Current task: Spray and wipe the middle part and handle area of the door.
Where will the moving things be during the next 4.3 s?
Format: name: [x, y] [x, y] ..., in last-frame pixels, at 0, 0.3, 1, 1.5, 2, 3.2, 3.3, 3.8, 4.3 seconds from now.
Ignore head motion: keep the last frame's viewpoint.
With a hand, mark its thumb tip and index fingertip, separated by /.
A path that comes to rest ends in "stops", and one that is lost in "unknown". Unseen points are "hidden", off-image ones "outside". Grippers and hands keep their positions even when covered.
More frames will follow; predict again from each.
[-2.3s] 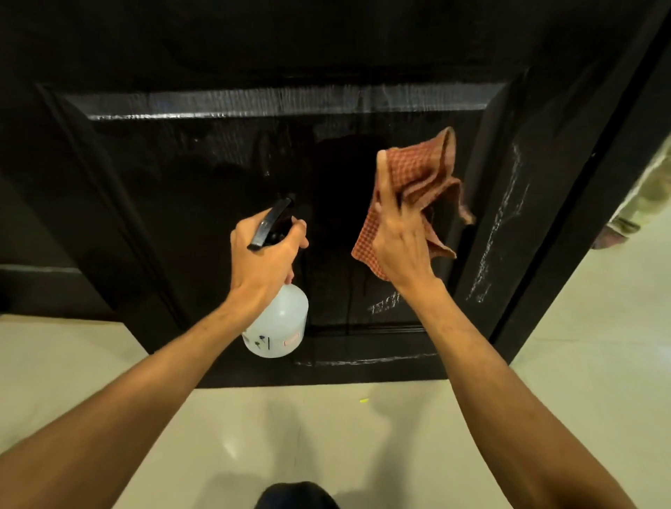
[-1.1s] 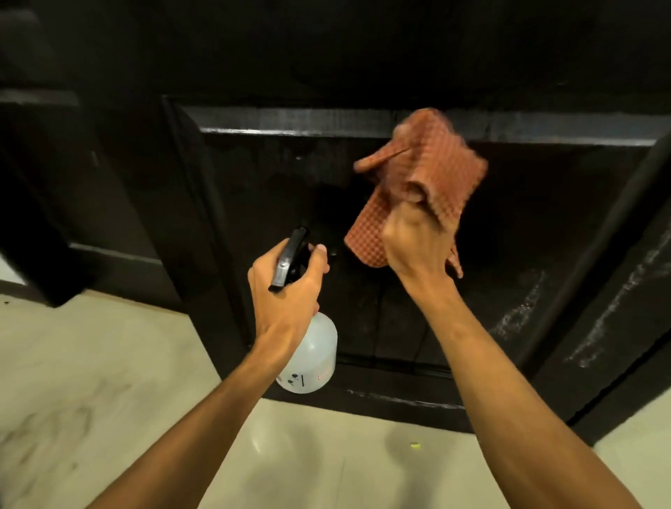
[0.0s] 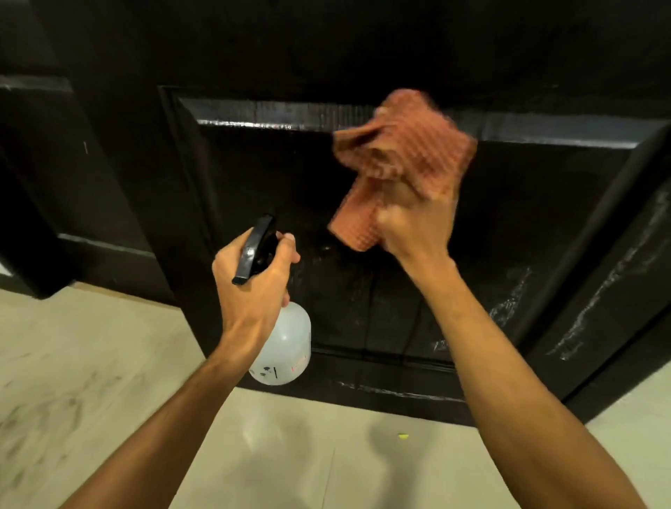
translucent spray bottle with black trigger: [283, 332] [342, 326] [444, 348] [529, 377] [530, 365] [537, 388] [536, 380] [508, 367] [506, 378]
orange checkered cloth: [401, 163] [415, 177] [525, 270] [652, 272] outside outside outside [669, 153] [597, 252]
left hand: [286, 236]/[289, 246] [352, 236]/[357, 245] [469, 267]/[468, 279] [588, 299]/[576, 313] [571, 285]/[569, 302] [580, 313]/[575, 326] [578, 305]/[573, 318] [545, 286]/[541, 298] [544, 295]/[542, 309]
right hand: [388, 180]/[392, 154] [411, 203]/[405, 182] [484, 268]/[518, 232] [607, 256]/outside [627, 178]/[662, 131] outside outside [618, 151]/[637, 112] [541, 261]/[558, 239]

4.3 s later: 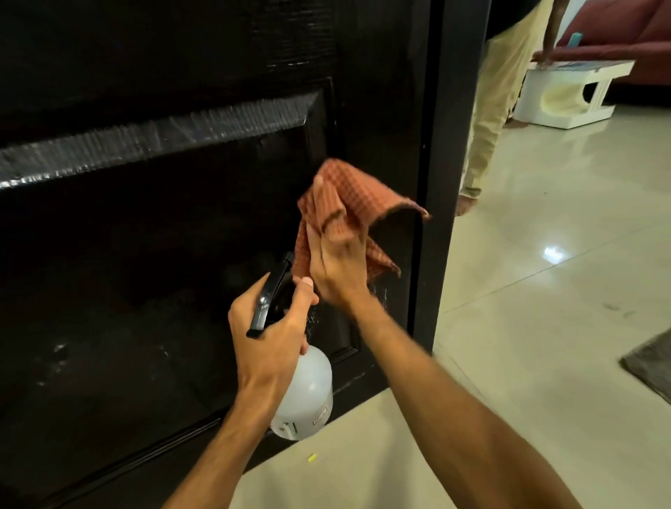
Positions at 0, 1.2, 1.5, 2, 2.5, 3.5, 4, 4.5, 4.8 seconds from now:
translucent spray bottle with black trigger: [304, 380] [291, 434] [271, 442] outside outside outside outside outside outside
orange checkered cloth: [348, 215] [392, 282] [365, 305] [295, 329] [230, 331] [96, 485] [97, 463] [98, 437] [255, 349]
left hand: [304, 280]/[308, 294] [306, 344]/[309, 356] [287, 350]/[289, 360] [221, 405]/[218, 420] [109, 465]/[106, 475] outside outside outside [115, 462]/[113, 471]
right hand: [314, 241]/[317, 216] [365, 274]/[393, 251] [335, 315]/[369, 285] [278, 338]/[276, 309] [184, 357]/[171, 327] [96, 499]/[84, 494] unknown

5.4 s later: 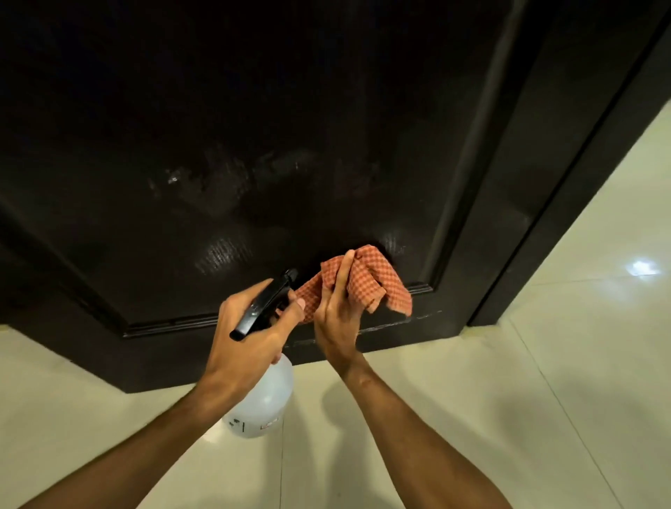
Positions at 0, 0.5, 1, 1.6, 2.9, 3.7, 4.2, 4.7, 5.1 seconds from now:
translucent spray bottle with black trigger: [266, 385] [278, 381] [237, 373] [81, 414] outside [92, 443] [224, 411] [281, 395] [300, 385]
orange checkered cloth: [359, 282] [402, 243] [361, 192] [183, 213] [19, 294] [198, 331] [340, 305] [331, 312] [434, 294]
left hand: [301, 303]/[298, 308] [311, 299]/[308, 306] [264, 282]/[262, 292] [86, 298]/[81, 304] outside [103, 354]/[102, 355] [256, 338]/[254, 344] [309, 329]/[310, 328] [335, 316]/[332, 325]
right hand: [330, 278]/[353, 252] [370, 235]/[401, 208] [314, 199]/[312, 163] [188, 260]/[160, 235] outside/[28, 314] [219, 331]/[199, 308] [337, 314]/[337, 303] [329, 321]/[334, 301] [428, 299]/[453, 284]

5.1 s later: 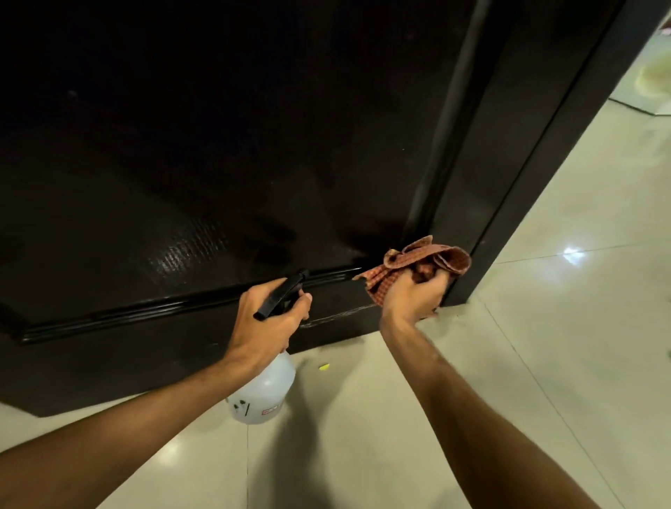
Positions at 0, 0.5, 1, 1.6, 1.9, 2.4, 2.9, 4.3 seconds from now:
translucent spray bottle with black trigger: [267, 379] [329, 361] [360, 344] [328, 368] [306, 388] [270, 404] [231, 425] outside
orange checkered cloth: [412, 268] [443, 266] [463, 272] [429, 238] [409, 261] [371, 316] [315, 313] [191, 354]
left hand: [306, 295]/[303, 305] [381, 286]/[372, 297] [416, 276]/[409, 292] [371, 302]/[365, 313] [351, 319]/[343, 328] [316, 332]/[308, 342] [278, 348]/[272, 355] [135, 411]/[132, 413]
right hand: [406, 274]/[431, 256] [448, 266]/[467, 255] [449, 277]/[457, 265] [425, 253]/[444, 237] [397, 268]/[416, 250] [356, 327]/[381, 311] [307, 313]/[324, 304] [185, 353]/[203, 333]

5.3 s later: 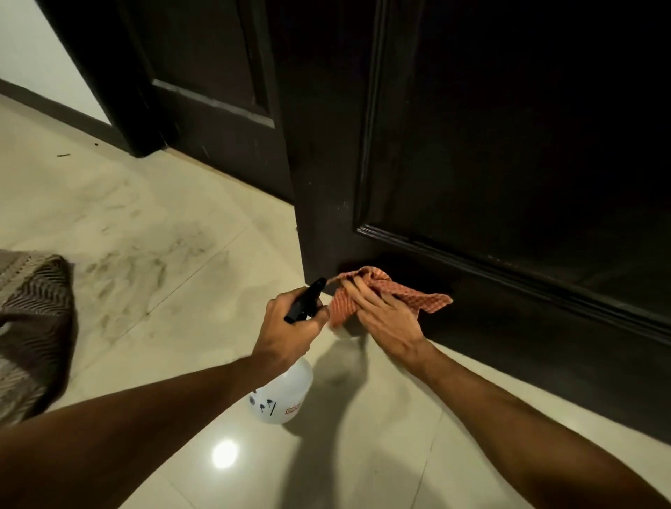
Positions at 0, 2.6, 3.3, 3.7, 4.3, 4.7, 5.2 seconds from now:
translucent spray bottle with black trigger: [284, 382] [568, 417] [640, 454] outside [425, 341] [344, 297] [278, 258]
orange checkered cloth: [375, 295] outside outside outside outside [476, 134] [388, 42]
left hand: [324, 308]/[319, 314] [646, 357]/[648, 363] outside outside [474, 241]/[469, 248] [374, 183]/[371, 184] [297, 134]/[296, 141]
right hand: [370, 318]/[353, 288] outside outside outside [615, 216]/outside [488, 197]/[459, 162] [362, 111]/[333, 104]

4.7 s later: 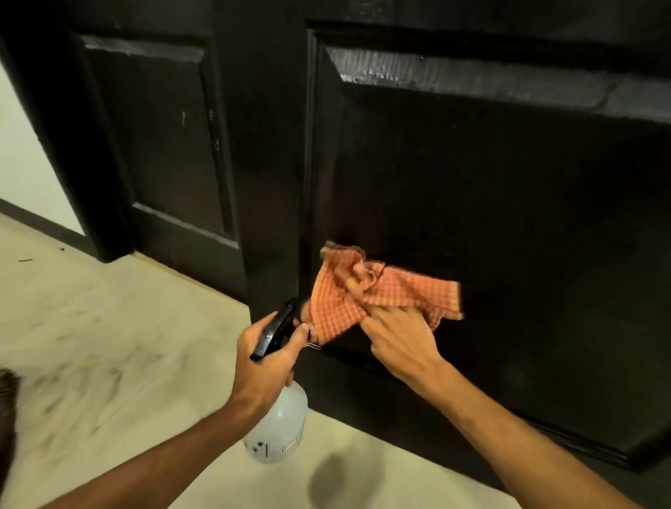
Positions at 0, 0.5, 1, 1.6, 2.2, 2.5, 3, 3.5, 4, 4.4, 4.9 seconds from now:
translucent spray bottle with black trigger: [280, 411] [234, 385] [207, 350] [291, 288] [472, 284] [580, 306] [653, 332] [642, 300] [414, 209] [282, 196] [183, 206]
orange checkered cloth: [367, 291] [310, 240] [279, 196] [382, 126] outside outside outside outside outside outside [301, 55]
left hand: [302, 327]/[300, 327] [252, 297]/[251, 303] [221, 258]/[221, 263] [318, 181]/[315, 180] [528, 170]/[522, 174] [663, 183]/[647, 192] outside outside [460, 71]/[452, 85] [304, 56]/[302, 67] [190, 77]/[188, 82]
right hand: [377, 331]/[359, 307] [294, 282]/[278, 268] [288, 228]/[251, 193] [379, 183]/[360, 161] [648, 186]/outside outside outside outside [573, 54]/[572, 12] [382, 59]/[374, 30] [309, 120]/[296, 88]

